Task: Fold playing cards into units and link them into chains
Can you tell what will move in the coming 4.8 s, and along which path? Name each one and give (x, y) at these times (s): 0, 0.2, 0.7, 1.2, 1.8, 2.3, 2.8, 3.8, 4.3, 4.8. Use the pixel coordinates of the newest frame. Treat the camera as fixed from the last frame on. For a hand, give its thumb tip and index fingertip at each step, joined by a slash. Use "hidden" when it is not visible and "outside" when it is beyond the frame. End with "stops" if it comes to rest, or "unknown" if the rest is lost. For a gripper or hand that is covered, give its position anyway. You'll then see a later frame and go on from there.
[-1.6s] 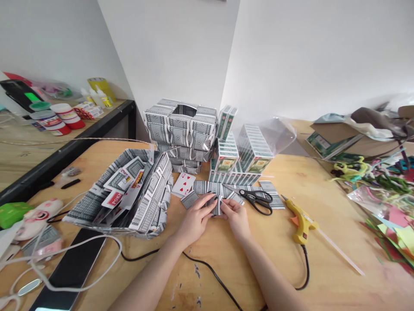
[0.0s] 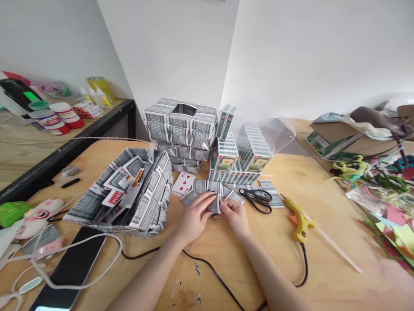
folded playing-card unit: (215, 205) (215, 205) (216, 206) (213, 203) (213, 205) (213, 213) stops
left hand: (208, 211)/(217, 197) (208, 212)/(218, 198) (209, 212)/(219, 199) (210, 211)/(214, 195) (213, 214)/(217, 196) (211, 207)/(213, 206) (209, 203)/(211, 206) (209, 206)/(209, 209) (215, 209)/(209, 211) (209, 205)/(208, 209)
right hand: (220, 203)/(220, 210) (220, 203)/(220, 210) (220, 202)/(220, 211) (215, 209)/(212, 203) (217, 208)/(216, 212) (215, 211)/(216, 215) (216, 214)/(214, 217) (217, 206)/(212, 211) stops

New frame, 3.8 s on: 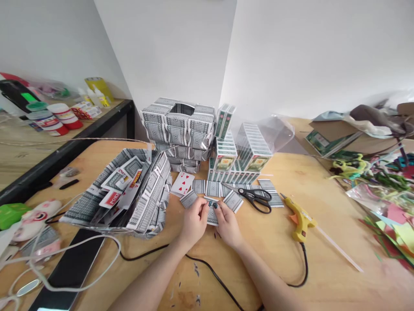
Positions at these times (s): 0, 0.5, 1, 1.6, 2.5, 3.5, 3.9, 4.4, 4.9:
three of hearts card: (183, 184) (183, 184) (183, 184) (183, 184) (183, 184) (185, 183) (211, 196) stops
left hand: (208, 206)/(208, 210) (214, 210)/(208, 211) (208, 206)/(207, 209) (205, 206)/(204, 213) (191, 197)/(193, 184) (183, 197)/(187, 184) (201, 203)/(210, 201) (189, 197)/(189, 183) (186, 195)/(189, 186)
right hand: (216, 206)/(211, 211) (213, 207)/(213, 214) (215, 206)/(211, 213) (212, 210)/(209, 212) (226, 199)/(227, 200) (226, 198)/(222, 204) unknown

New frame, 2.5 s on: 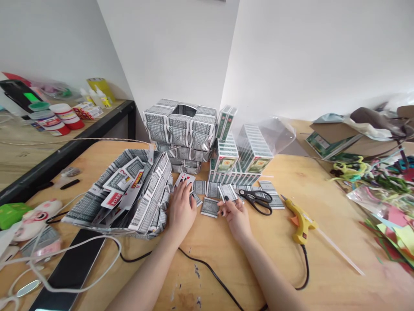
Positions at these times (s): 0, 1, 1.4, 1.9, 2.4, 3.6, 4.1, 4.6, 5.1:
three of hearts card: (185, 182) (186, 184) (212, 197) (214, 198) (213, 199) (220, 198) (221, 198) (219, 200) (212, 204)
two of hearts card: hidden hidden (186, 184) (186, 184) (185, 182) (211, 203) (212, 203) (211, 205) (212, 206)
left hand: (192, 198)/(194, 185) (184, 198)/(188, 185) (202, 205)/(211, 202) (190, 197)/(190, 184) (187, 196)/(190, 187) (205, 200)/(205, 198) (205, 201)/(200, 209) (203, 200)/(204, 194) (203, 200)/(202, 197)

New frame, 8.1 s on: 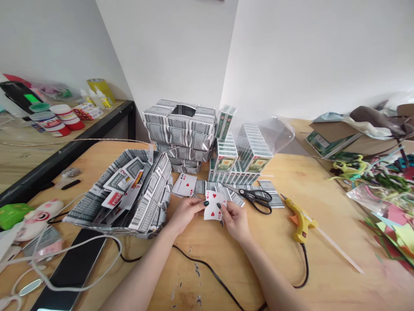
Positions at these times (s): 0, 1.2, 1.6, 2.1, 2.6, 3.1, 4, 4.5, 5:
three of hearts card: (215, 204) (212, 209) (211, 211) (214, 204) (213, 206) (212, 203) (221, 207) (216, 203) (216, 203)
two of hearts card: (213, 205) (209, 209) (208, 211) (212, 204) (211, 206) (210, 203) (220, 207) (214, 202) (215, 202)
left hand: (208, 204)/(211, 205) (204, 201)/(199, 211) (202, 202)/(197, 214) (204, 203)/(200, 214) (205, 204)/(203, 208) (203, 203)/(203, 206) (214, 215)/(216, 220) (206, 208)/(207, 212) (210, 210)/(209, 214)
right hand: (220, 206)/(227, 219) (214, 209)/(216, 216) (213, 212)/(215, 219) (218, 204)/(220, 212) (217, 205)/(222, 217) (221, 205)/(214, 200) (227, 207)/(225, 201) (224, 206)/(221, 198) (223, 205)/(219, 201)

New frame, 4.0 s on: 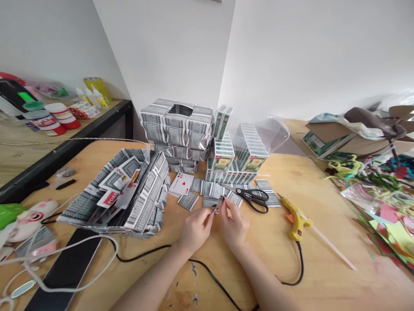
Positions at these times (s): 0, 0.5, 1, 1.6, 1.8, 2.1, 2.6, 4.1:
three of hearts card: (218, 206) (213, 203) (213, 202) (212, 201) (212, 202) (211, 202) (210, 208) (211, 209)
two of hearts card: (217, 206) (212, 202) (212, 201) (210, 200) (211, 201) (208, 202) (209, 209) (211, 208)
left hand: (211, 214)/(213, 219) (204, 208)/(205, 211) (207, 209)/(206, 213) (205, 207)/(204, 211) (207, 208)/(205, 213) (204, 204)/(202, 205) (205, 206)/(201, 211) (203, 200)/(206, 196)
right hand: (224, 206)/(222, 200) (221, 205)/(218, 198) (221, 204)/(216, 201) (219, 204)/(215, 202) (220, 205)/(216, 202) (222, 200)/(217, 207) (217, 203)/(214, 212) (216, 207)/(213, 207)

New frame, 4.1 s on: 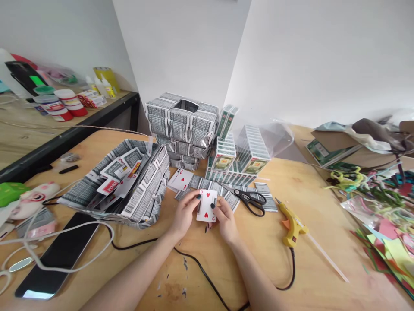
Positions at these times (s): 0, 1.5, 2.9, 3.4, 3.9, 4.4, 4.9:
three of hearts card: (208, 206) (205, 213) (205, 214) (202, 214) (205, 214) (201, 214) (206, 206)
two of hearts card: (207, 206) (205, 214) (204, 215) (201, 214) (205, 215) (201, 215) (206, 206)
left hand: (201, 197)/(204, 193) (199, 202)/(203, 200) (206, 204)/(207, 205) (202, 200)/(202, 209) (205, 205)/(211, 204) (202, 201)/(205, 202) (201, 201)/(206, 199)
right hand: (212, 205)/(209, 205) (213, 205)/(212, 205) (212, 202)/(211, 208) (210, 205)/(211, 211) (208, 206)/(206, 211) (208, 213)/(200, 209) (212, 204)/(212, 204)

